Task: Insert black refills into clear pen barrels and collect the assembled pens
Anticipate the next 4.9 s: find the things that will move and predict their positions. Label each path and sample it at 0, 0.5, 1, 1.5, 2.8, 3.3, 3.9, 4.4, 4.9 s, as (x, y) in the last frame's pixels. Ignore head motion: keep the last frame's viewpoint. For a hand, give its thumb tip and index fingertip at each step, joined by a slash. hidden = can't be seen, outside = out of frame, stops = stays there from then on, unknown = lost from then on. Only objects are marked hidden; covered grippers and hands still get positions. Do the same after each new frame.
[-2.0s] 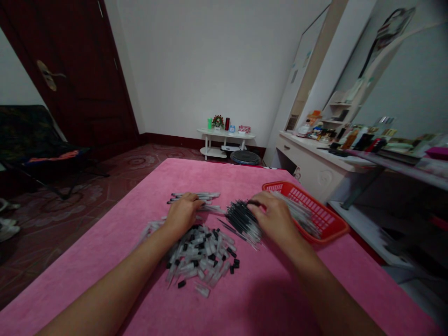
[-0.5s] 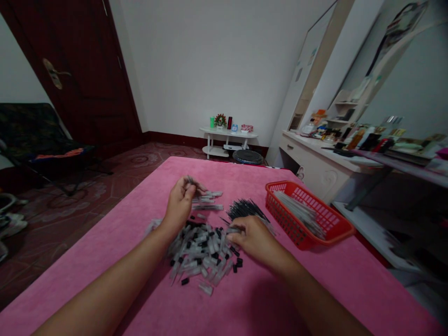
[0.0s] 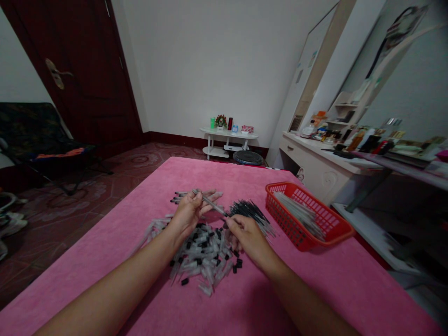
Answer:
clear pen barrel: (211, 203) (214, 207) (214, 207) (215, 208) (213, 209) (197, 195) (225, 208) (295, 196) hidden
black pen refill: hidden hidden hidden hidden (230, 226) (253, 220) hidden hidden hidden
left hand: (206, 193)/(203, 196) (210, 197)/(206, 198) (210, 197)/(206, 198) (211, 197)/(207, 198) (208, 196)/(205, 198) (193, 187)/(191, 190) (220, 202)/(221, 203) (207, 211)/(211, 211) (204, 214)/(208, 213)
right hand: (227, 220)/(227, 233) (229, 220)/(230, 227) (229, 222)/(230, 228) (230, 219)/(230, 229) (229, 233)/(233, 235) (258, 228)/(259, 228) (240, 218)/(239, 217) (305, 203)/(306, 203) (275, 200)/(274, 201)

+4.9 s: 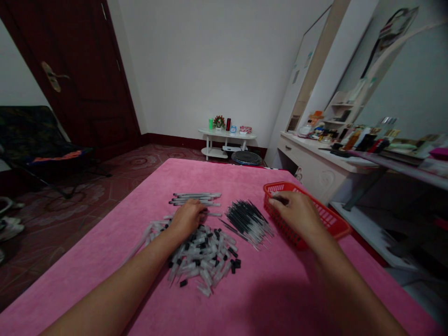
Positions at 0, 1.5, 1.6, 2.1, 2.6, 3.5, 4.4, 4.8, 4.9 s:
clear pen barrel: (204, 214) (214, 225) (216, 222) (207, 201) (213, 209) stops
left hand: (202, 215)/(207, 214) (213, 225)/(217, 227) (209, 222)/(211, 226) (205, 197)/(201, 196) (211, 202)/(208, 200) stops
right hand: (272, 200)/(272, 201) (229, 227)/(233, 237) (233, 226)/(233, 230) (217, 240)/(217, 237) (228, 223)/(229, 229) (229, 221)/(230, 229) (228, 224)/(229, 227) (229, 225)/(228, 229) (229, 226)/(228, 232)

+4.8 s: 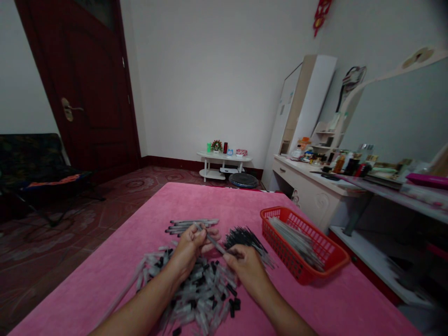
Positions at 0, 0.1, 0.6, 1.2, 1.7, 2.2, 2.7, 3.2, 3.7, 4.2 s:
clear pen barrel: (212, 240) (212, 240) (206, 236) (189, 223) (211, 236) (267, 218) (285, 227) hidden hidden hidden
clear pen barrel: hidden hidden hidden hidden hidden hidden (196, 235) (218, 245) (219, 253) (218, 256)
black pen refill: hidden hidden (222, 255) (236, 245) hidden hidden hidden hidden hidden hidden
left hand: (209, 230)/(206, 229) (208, 229)/(204, 228) (201, 225)/(199, 225) (184, 217)/(182, 217) (208, 228)/(207, 227) (202, 234)/(204, 228) (194, 241)/(201, 239) (207, 243)/(216, 244) (218, 257)/(226, 255) (215, 259)/(210, 269)
right hand: (227, 257)/(226, 262) (227, 258)/(226, 264) (218, 275)/(221, 274) (245, 257)/(247, 259) (234, 249)/(236, 249) (274, 226)/(274, 226) (283, 220)/(283, 220) (234, 257)/(230, 245) (224, 256)/(230, 272) (231, 267)/(229, 271)

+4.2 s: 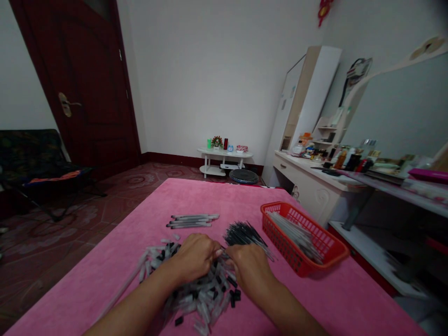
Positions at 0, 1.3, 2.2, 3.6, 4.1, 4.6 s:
clear pen barrel: (218, 249) (206, 225) (214, 234) stops
left hand: (215, 252)/(211, 262) (204, 218)/(200, 219) (210, 225)/(207, 224) stops
right hand: (231, 260)/(229, 264) (217, 265)/(218, 266) (228, 246)/(227, 254) (228, 251)/(228, 250) (230, 254)/(230, 251) (226, 258)/(226, 258)

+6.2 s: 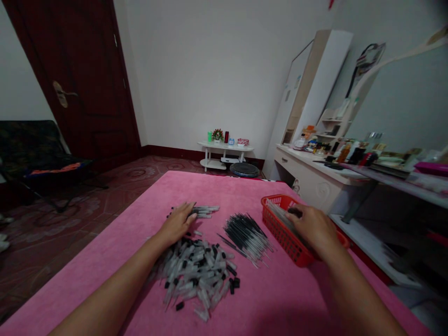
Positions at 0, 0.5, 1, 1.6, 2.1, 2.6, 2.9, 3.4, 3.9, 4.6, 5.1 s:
clear pen barrel: hidden (193, 224) (215, 230) (219, 239) (217, 241) (220, 237) (218, 240) (209, 219) (214, 226) stops
left hand: (196, 215)/(198, 205) (194, 227)/(201, 222) unknown
right hand: (287, 213)/(289, 211) (281, 209)/(281, 208) (233, 239)/(231, 226) (226, 243)/(230, 253) (231, 249)/(232, 250) (228, 242)/(231, 251) (231, 245)/(232, 250) (214, 264)/(210, 254) (229, 235)/(229, 244) (229, 237)/(230, 246) (228, 239)/(229, 240)

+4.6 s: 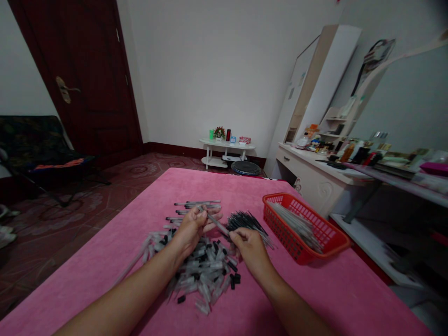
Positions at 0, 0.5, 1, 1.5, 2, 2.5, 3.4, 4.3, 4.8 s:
clear pen barrel: (216, 222) (215, 222) (215, 222) (211, 217) (200, 210) (211, 216) (243, 227) hidden hidden
clear pen barrel: hidden hidden hidden hidden hidden hidden (196, 221) (195, 223) (206, 225)
black pen refill: hidden hidden hidden (229, 235) (228, 232) (246, 231) hidden hidden hidden
left hand: (211, 211)/(206, 210) (211, 211)/(206, 211) (210, 211)/(207, 211) (204, 207)/(200, 207) (197, 202)/(194, 202) (207, 207)/(204, 208) (199, 220)/(204, 220) (198, 225)/(204, 223) (205, 226)/(209, 225)
right hand: (230, 233)/(231, 242) (229, 236)/(230, 236) (230, 235)/(231, 241) (231, 240)/(233, 240) (237, 240)/(239, 248) (247, 228)/(248, 231) (246, 232)/(249, 237) (258, 230)/(259, 235) (234, 242)/(230, 233)

